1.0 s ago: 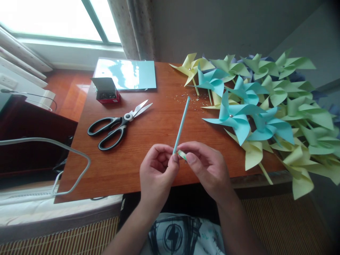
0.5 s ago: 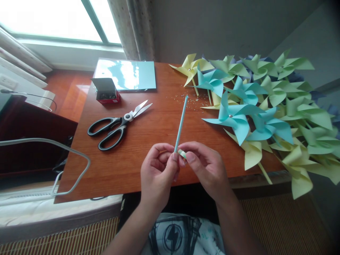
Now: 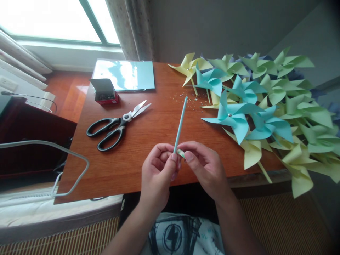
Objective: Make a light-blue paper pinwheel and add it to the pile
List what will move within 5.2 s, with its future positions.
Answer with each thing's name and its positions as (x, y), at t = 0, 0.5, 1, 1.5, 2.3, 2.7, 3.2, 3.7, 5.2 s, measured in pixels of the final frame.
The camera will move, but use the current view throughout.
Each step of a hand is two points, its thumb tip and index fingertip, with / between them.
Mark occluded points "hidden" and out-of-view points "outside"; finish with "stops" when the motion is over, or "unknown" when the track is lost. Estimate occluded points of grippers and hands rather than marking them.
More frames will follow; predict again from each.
light-blue rolled paper stick: (178, 137) (180, 140) (180, 142) (183, 145) (189, 142) (189, 140) (183, 134) (182, 136) (188, 133)
left hand: (179, 152)/(175, 154) (182, 152)/(179, 154) (180, 153)/(176, 149) (182, 154)/(178, 145) (185, 156)/(182, 155) (184, 162)/(182, 155) (179, 155)/(178, 152) (180, 153)/(179, 151) (182, 154)/(181, 149)
right hand: (184, 153)/(177, 151) (186, 153)/(180, 151) (186, 154)/(179, 151) (186, 154)/(178, 148) (185, 150)/(182, 150) (184, 149)/(181, 149) (188, 153)/(184, 143) (186, 152)/(182, 148) (186, 152)/(179, 144)

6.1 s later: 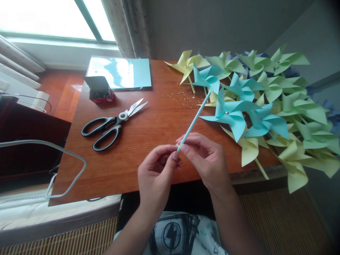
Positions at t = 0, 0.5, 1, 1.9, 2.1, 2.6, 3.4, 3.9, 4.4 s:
light-blue rolled paper stick: (189, 131) (188, 131) (180, 131) (178, 130) (181, 131) (183, 130) (183, 130) (184, 129) (185, 135)
left hand: (180, 155)/(179, 150) (180, 156)/(178, 153) (178, 152)/(177, 150) (176, 151)/(175, 150) (179, 152)/(177, 150) (180, 154)/(176, 151) (179, 154)/(176, 151) (180, 154)/(179, 152) (188, 161)/(183, 150)
right hand: (182, 146)/(178, 145) (180, 147)/(178, 145) (187, 151)/(180, 143) (182, 149)/(178, 145) (185, 148)/(178, 149) (181, 149)/(178, 152) (181, 148)/(179, 150) (179, 147)/(180, 150) (183, 146)/(180, 146)

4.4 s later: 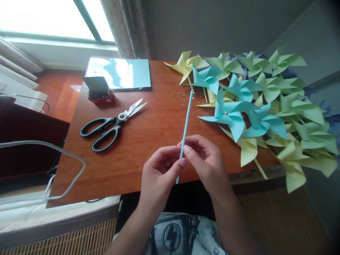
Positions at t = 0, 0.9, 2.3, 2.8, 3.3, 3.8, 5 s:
light-blue rolled paper stick: (185, 136) (182, 132) (176, 131) (171, 132) (172, 133) (164, 129) (173, 131)
small roll of clear tape: hidden (188, 150) (188, 149) (186, 149) (185, 145) (182, 144) (182, 148)
left hand: (187, 162)/(183, 150) (182, 155)/(179, 150) (180, 154)/(177, 150) (180, 156)/(175, 152) (179, 156)/(178, 150) (174, 152)/(171, 147) (177, 155)/(171, 149)
right hand: (183, 146)/(180, 147) (187, 155)/(182, 143) (182, 154)/(178, 143) (181, 154)/(176, 142) (180, 149)/(174, 143) (177, 147)/(172, 141) (173, 153)/(171, 146)

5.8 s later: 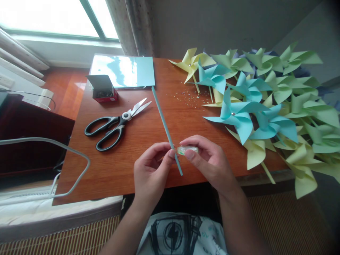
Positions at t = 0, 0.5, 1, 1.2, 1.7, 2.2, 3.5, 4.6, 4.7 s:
light-blue rolled paper stick: (167, 131) (162, 135) (153, 135) (146, 134) (16, 120) (86, 127) (109, 117) (124, 120) (125, 119)
small roll of clear tape: (188, 150) (183, 147) (173, 145) (171, 143) (133, 150) (147, 147) (154, 134) (170, 136) (170, 134)
black-handled scissors: (120, 121) (120, 121) (120, 121) (120, 121) (120, 121) (145, 133) hidden (187, 178) (187, 178)
left hand: (175, 153)/(173, 148) (171, 148)/(169, 146) (162, 146)/(161, 144) (158, 147)/(157, 144) (99, 157)/(99, 155) (123, 155)/(121, 151) (136, 140)/(135, 137) (155, 147)/(153, 141) (156, 148)/(153, 142)
right hand: (183, 152)/(181, 147) (177, 146)/(177, 143) (171, 143)/(169, 139) (168, 143)/(166, 138) (120, 163)/(108, 154) (156, 153)/(159, 147) unknown

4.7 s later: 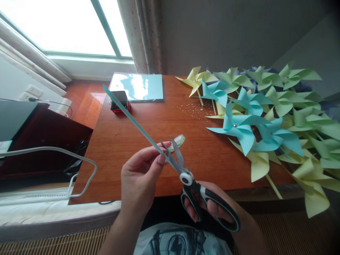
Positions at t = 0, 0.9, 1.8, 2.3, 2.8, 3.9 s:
light-blue rolled paper stick: (141, 130) (158, 131) (157, 131) (156, 131) (148, 126) (84, 122)
small roll of clear tape: (177, 143) (185, 147) (184, 148) (184, 146) (179, 142) (148, 142)
black-handled scissors: (191, 184) (191, 180) (190, 181) (190, 181) (198, 187) (144, 137)
left hand: (165, 155)/(163, 149) (173, 159)/(171, 154) (172, 159)/(172, 154) (171, 158)/(171, 153) (165, 154)/(165, 150) (129, 157)/(128, 153)
right hand: (205, 203)/(188, 205) (207, 201)/(190, 201) (205, 204)/(190, 200) (202, 205)/(193, 201) (215, 210)/(194, 203) (147, 152)/(150, 150)

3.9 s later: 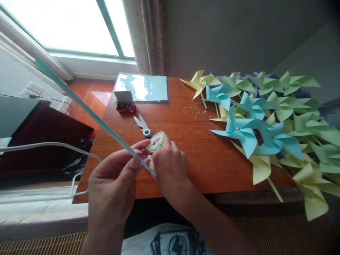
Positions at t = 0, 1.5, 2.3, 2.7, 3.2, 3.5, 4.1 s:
light-blue rolled paper stick: (99, 120) (162, 133) (165, 135) (159, 132) (156, 133) (176, 137) (172, 137)
small roll of clear tape: (157, 142) (181, 144) (183, 146) (184, 153) (182, 154) (185, 157) (182, 164)
black-handled scissors: (150, 137) (198, 138) stops
left hand: (140, 156)/(138, 152) (174, 162)/(174, 155) (178, 165)/(178, 159) (176, 163)/(176, 158) (173, 157)/(172, 155) (183, 165)/(181, 159) (179, 165)/(178, 159)
right hand: (152, 152)/(155, 150) (180, 153)/(184, 138) (184, 153)/(185, 140) (184, 158)/(185, 152) (187, 156)/(186, 155) (179, 161)/(179, 154) (185, 165)/(180, 166)

